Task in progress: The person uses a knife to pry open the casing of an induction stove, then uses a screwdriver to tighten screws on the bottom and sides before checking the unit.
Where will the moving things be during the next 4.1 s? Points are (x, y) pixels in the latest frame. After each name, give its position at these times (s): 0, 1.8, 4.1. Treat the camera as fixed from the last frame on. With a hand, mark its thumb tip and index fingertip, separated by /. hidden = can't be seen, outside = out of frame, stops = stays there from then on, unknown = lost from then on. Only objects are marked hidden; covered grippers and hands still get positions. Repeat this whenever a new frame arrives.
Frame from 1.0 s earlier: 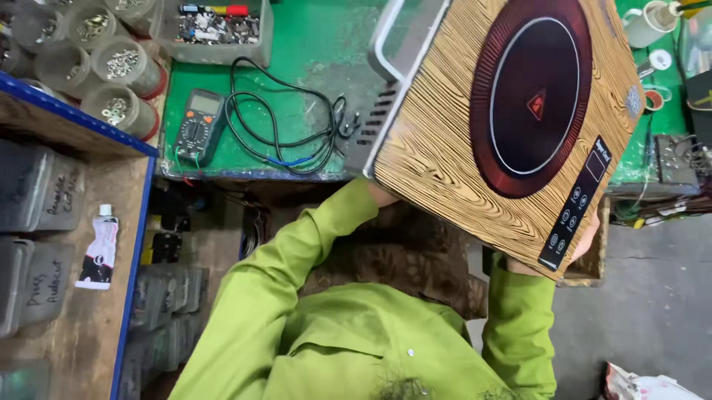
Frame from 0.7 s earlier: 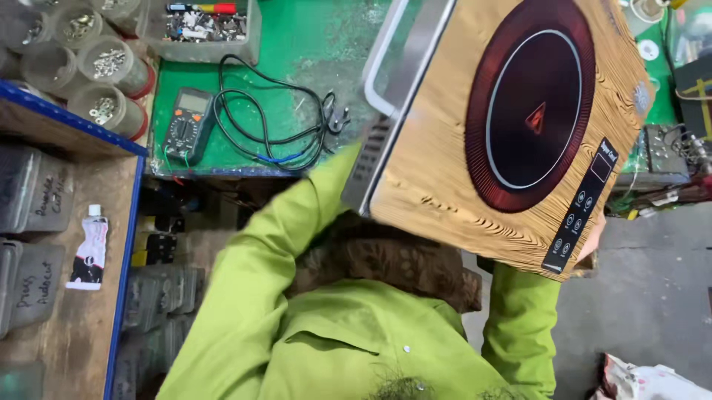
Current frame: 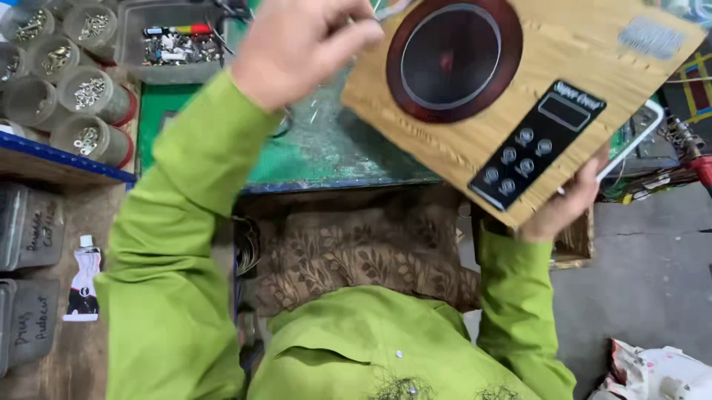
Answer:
wood-patterned induction stove: (517, 94) hidden (502, 168)
black power cord with blue tape: (278, 122) (354, 182) (436, 108)
left hand: (378, 29)/(366, 35) (391, 153)/(335, 74) (394, 55)/(413, 33)

